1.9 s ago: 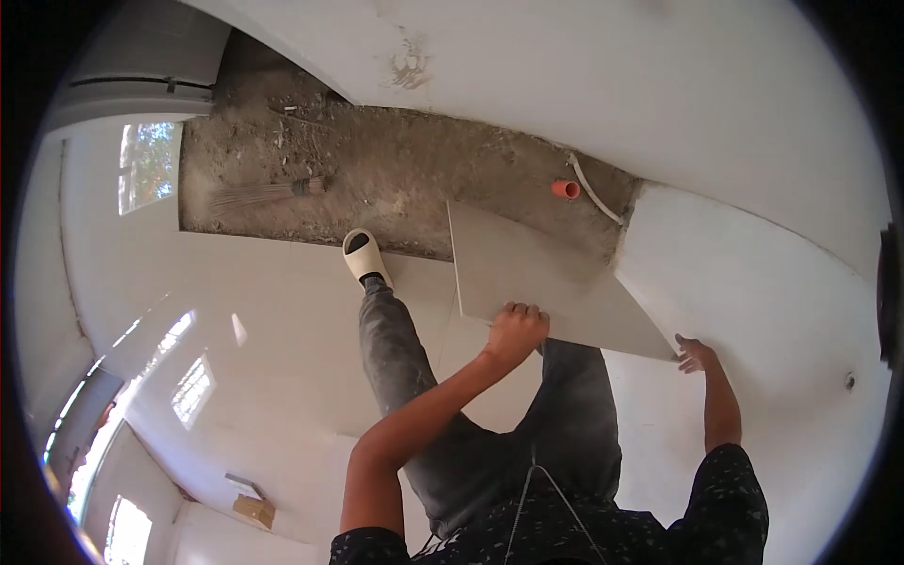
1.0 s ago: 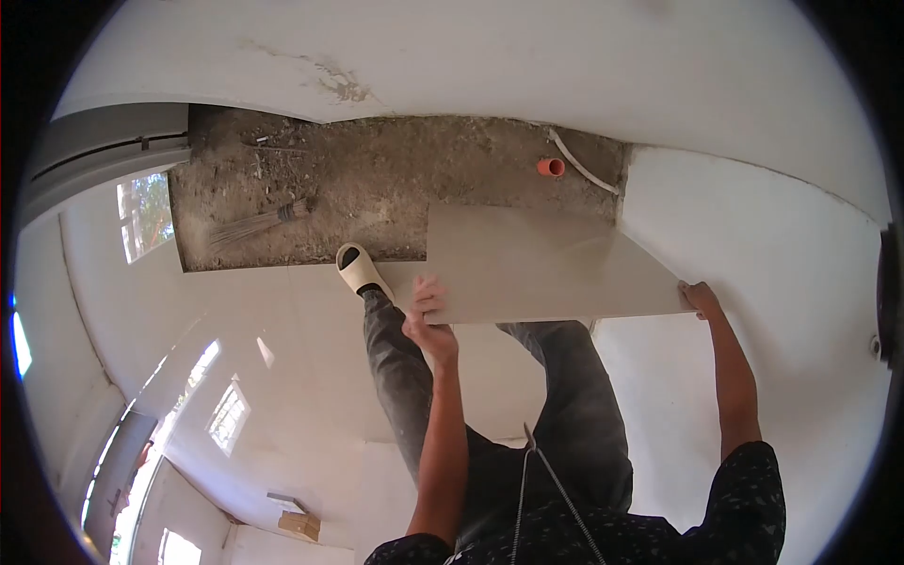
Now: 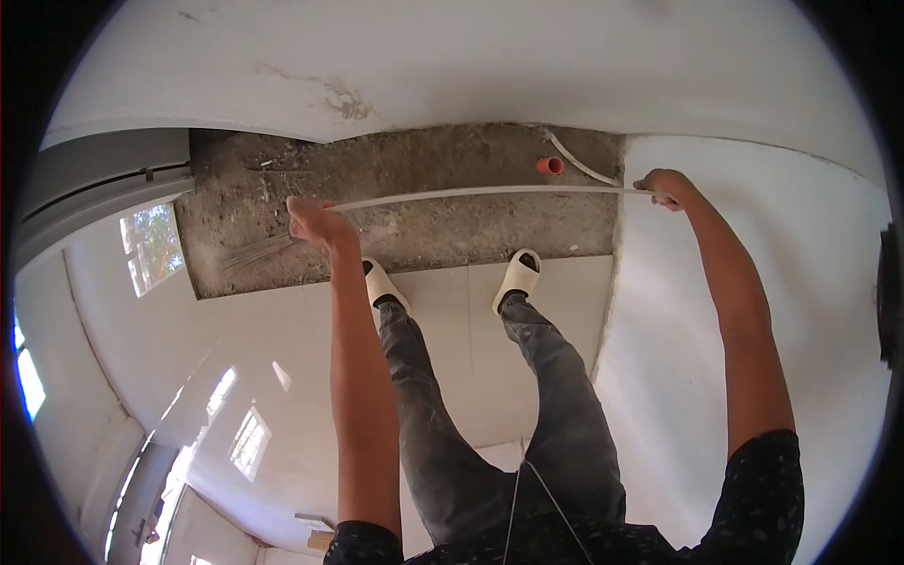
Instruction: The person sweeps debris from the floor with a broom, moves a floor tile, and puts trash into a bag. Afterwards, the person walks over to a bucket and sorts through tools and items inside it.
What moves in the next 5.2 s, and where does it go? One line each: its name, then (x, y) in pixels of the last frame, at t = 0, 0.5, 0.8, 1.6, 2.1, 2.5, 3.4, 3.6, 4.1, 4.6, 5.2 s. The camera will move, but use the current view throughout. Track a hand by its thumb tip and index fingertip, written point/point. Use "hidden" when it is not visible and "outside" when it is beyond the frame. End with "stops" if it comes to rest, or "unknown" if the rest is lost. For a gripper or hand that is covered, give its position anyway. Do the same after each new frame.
large beige floor tile: (487, 191) (479, 145) (483, 134) (502, 156) stops
short stick broom: (261, 249) (261, 249) (261, 249) (261, 249) (261, 249) (261, 249) (257, 252) (230, 244) (231, 217) (240, 200) (243, 173)
rusty rebar rod: (280, 171) (280, 171) (280, 171) (280, 171) (280, 171) (280, 171) (259, 167) (207, 175) (151, 242) (147, 250) (145, 254)
left hand: (290, 201)/(312, 217) (295, 120)/(311, 124) (312, 108)/(306, 113) (297, 214)/(299, 200) (206, 313)/(209, 308) (200, 239)/(204, 235) (248, 179)/(250, 175) (200, 191)/(203, 185) (161, 267)/(162, 260) (161, 278)/(163, 272) (155, 272)/(157, 270)
right hand: (633, 185)/(655, 200) (657, 117)/(658, 124) (664, 108)/(661, 111) (594, 177)/(601, 156) (345, 285)/(354, 282) (270, 257)/(280, 248) (283, 251)/(277, 230) (255, 258)/(241, 239) (255, 249)/(249, 225) (262, 226)/(253, 208) (265, 193)/(256, 175)

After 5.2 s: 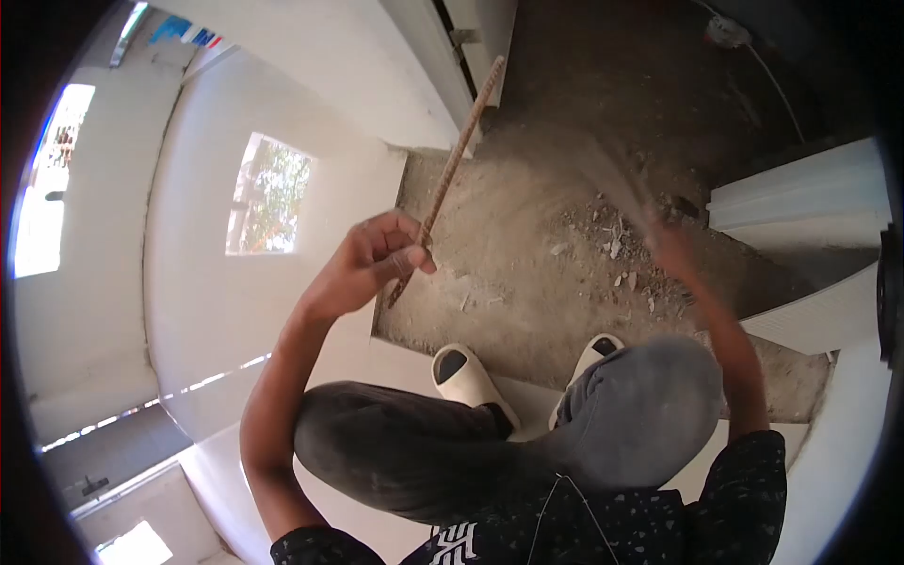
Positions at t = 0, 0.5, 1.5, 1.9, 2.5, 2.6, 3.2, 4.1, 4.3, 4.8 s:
short stick broom: (629, 191) (514, 241) (607, 247) (628, 218) (537, 240) (484, 286) (558, 243) (745, 370) (763, 380) (688, 175)
rusty rebar rod: (448, 177) (443, 160) (405, 198) (394, 225) (326, 259) (330, 230) (383, 241) (541, 24) (560, 36) (564, 94)
left hand: (425, 249)/(421, 248) (422, 232)/(419, 229) (395, 249)/(394, 239) (391, 260)/(391, 250) (335, 322)/(334, 313) (340, 306)/(337, 297) (381, 303)/(379, 290) (554, 144)/(545, 129) (502, 99)/(500, 98) (452, 128)/(427, 109)
right hand: (650, 244)/(648, 209) (560, 287)/(544, 259) (639, 303)/(636, 281) (677, 293)/(670, 265) (581, 306)/(561, 274) (550, 319)/(525, 292) (596, 298)/(587, 259) (733, 441)/(740, 416) (750, 434)/(742, 433) (664, 175)/(663, 189)

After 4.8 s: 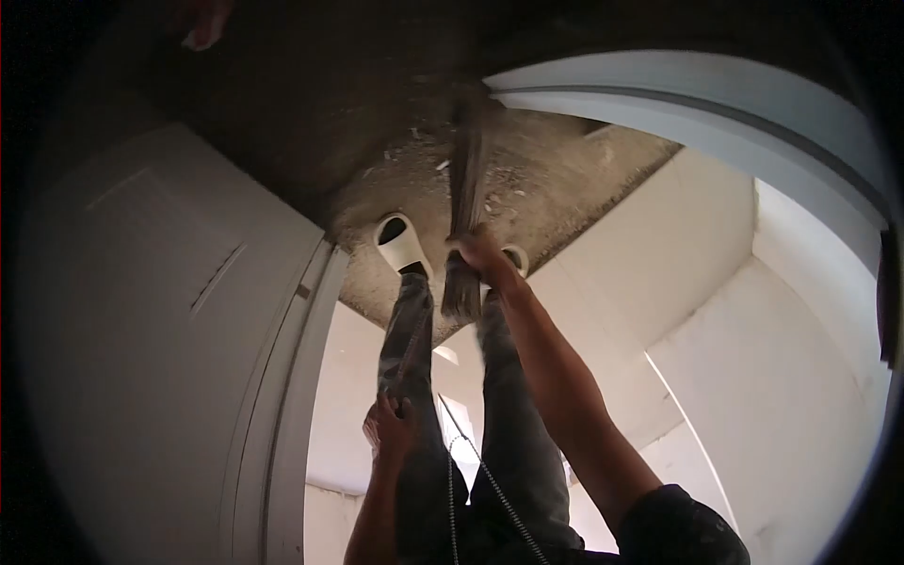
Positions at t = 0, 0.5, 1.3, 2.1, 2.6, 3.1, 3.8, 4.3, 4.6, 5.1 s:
short stick broom: (465, 205) (496, 247) (486, 244) (423, 173) (501, 290) (421, 186) (527, 259) (531, 292) (527, 290) (505, 257)
right hand: (454, 244)/(461, 234) (493, 279)/(501, 268) (467, 275)/(466, 271) (402, 172)/(396, 178) (478, 294)/(470, 294) (409, 214)/(406, 215) (492, 305)/(508, 291) (503, 307)/(500, 307) (492, 315)/(495, 304) (482, 264)/(478, 266)

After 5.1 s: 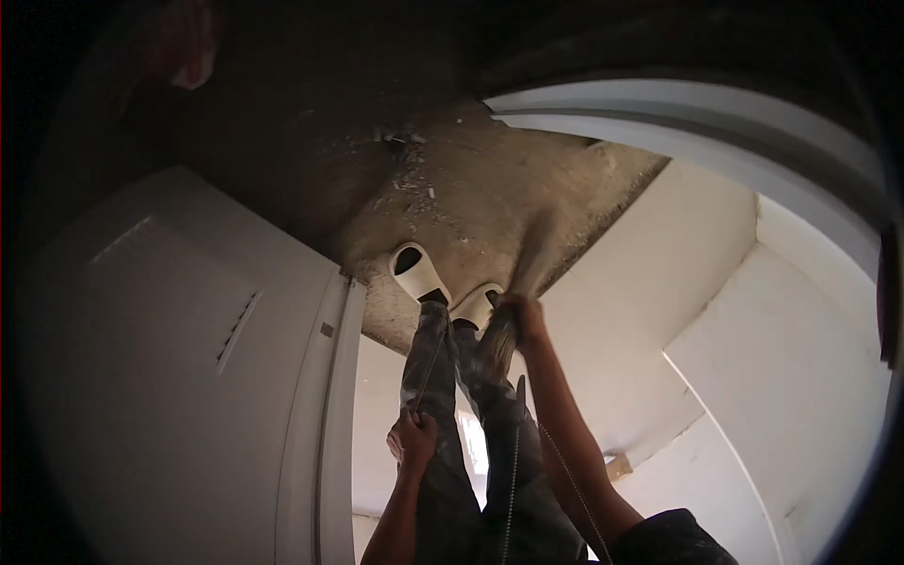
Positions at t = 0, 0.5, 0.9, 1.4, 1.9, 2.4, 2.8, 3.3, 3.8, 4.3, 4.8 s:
short stick broom: (520, 282) (419, 185) (435, 262) (432, 143) (497, 209) (493, 225) (426, 26) (408, 44) (322, 210) (287, 179) (327, 76)
rusty rebar rod: (427, 374) (419, 362) (424, 375) (503, 412) (522, 387) (516, 380) (512, 382) (504, 373) (469, 332) (411, 321) (387, 306)
left hand: (423, 416)/(415, 423) (423, 406)/(417, 409) (451, 407)/(452, 412) (543, 417)/(546, 421) (555, 403)/(558, 407) (550, 400)/(554, 405) (547, 401)/(550, 407) (541, 395)/(543, 401) (496, 366)/(504, 375) (434, 361)/(445, 372) (410, 351)/(416, 360)
right hand: (498, 291)/(495, 292) (409, 193)/(410, 206) (469, 295)/(450, 251) (455, 150)/(461, 149) (504, 215)/(504, 197) (501, 226)/(494, 198) (448, 44)/(439, 25) (410, 47)/(424, 50) (333, 183)/(337, 188) (291, 175)/(306, 166) (304, 79)/(315, 78)

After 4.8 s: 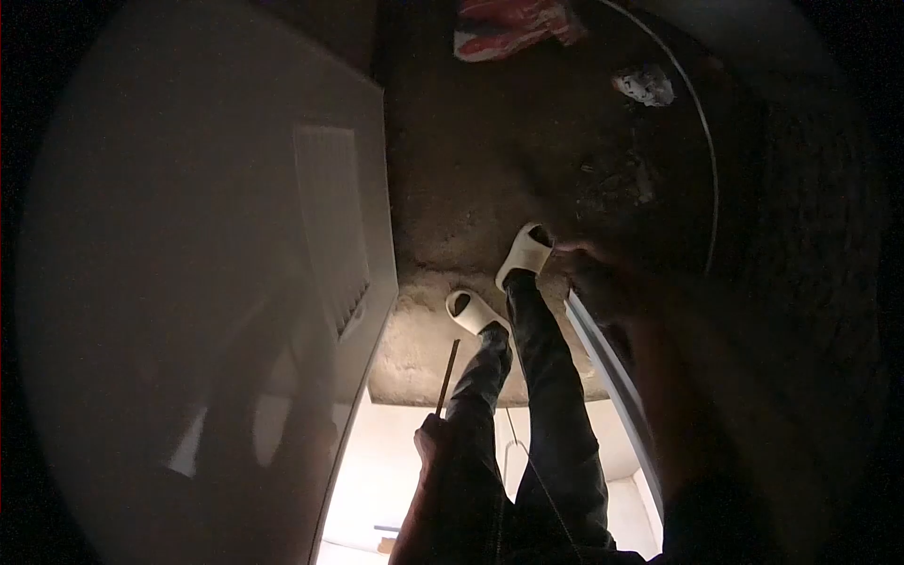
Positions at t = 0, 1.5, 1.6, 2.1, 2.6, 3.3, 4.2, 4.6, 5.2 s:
short stick broom: (582, 271) (646, 183) (648, 184) (650, 203) (636, 247) (537, 316) (554, 250) (518, 255) (619, 260)
rusty rebar rod: (446, 381) (565, 57) (575, 40) (598, 21) (659, 42) (709, 83) (720, 83) (719, 85) (682, 84)
left hand: (442, 420)/(439, 426) (575, 96)/(563, 95) (583, 69)/(572, 65) (597, 26)/(589, 19) (667, 49)/(649, 35) (716, 93)/(704, 77) (722, 78)/(720, 53) (728, 80)/(711, 53) (678, 65)/(672, 68)
right hand: (574, 255)/(573, 252) (690, 149)/(688, 147) (701, 165)/(698, 164) (716, 193)/(713, 198) (686, 265)/(679, 272) (608, 314)/(585, 319) (613, 248)/(600, 245) (590, 228)/(586, 229) (650, 238)/(656, 268)

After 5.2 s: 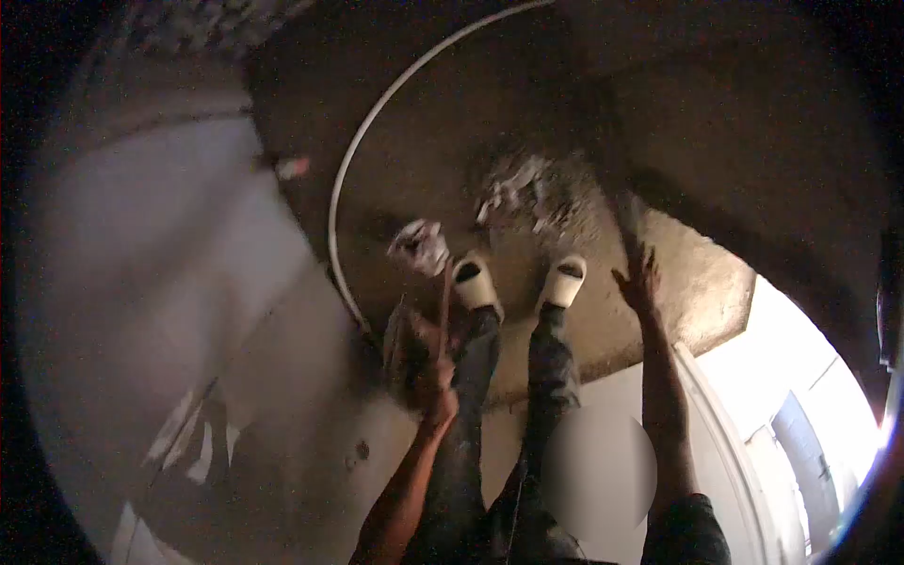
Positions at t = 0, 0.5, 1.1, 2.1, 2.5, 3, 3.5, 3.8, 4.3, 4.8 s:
short stick broom: (621, 198) (583, 195) (583, 195) (583, 195) (583, 195) (583, 195) (583, 195) hidden hidden hidden
rusty rebar rod: (445, 318) (521, 383) hidden hidden hidden hidden hidden hidden hidden hidden
red and white sack: (412, 353) (423, 362) (433, 353) (362, 196) (420, 154) (420, 154) (420, 154) (420, 154) hidden hidden
left hand: (451, 369)/(451, 359) (393, 380)/(387, 379) (409, 433)/(397, 422) (243, 192)/(250, 176) (379, 141)/(382, 126) (738, 454)/(739, 420) (713, 338)/(698, 320) (697, 328)/(678, 323) (811, 258)/(794, 248) (828, 318)/(821, 309)
right hand: (613, 273)/(640, 247) (477, 321)/(478, 321) (393, 390)/(402, 391) (453, 333)/(458, 336) (496, 331)/(496, 331) (669, 385)/(642, 364) (761, 427)/(752, 413) (753, 396)/(739, 391) (801, 382)/(789, 375) (794, 396)/(783, 390)

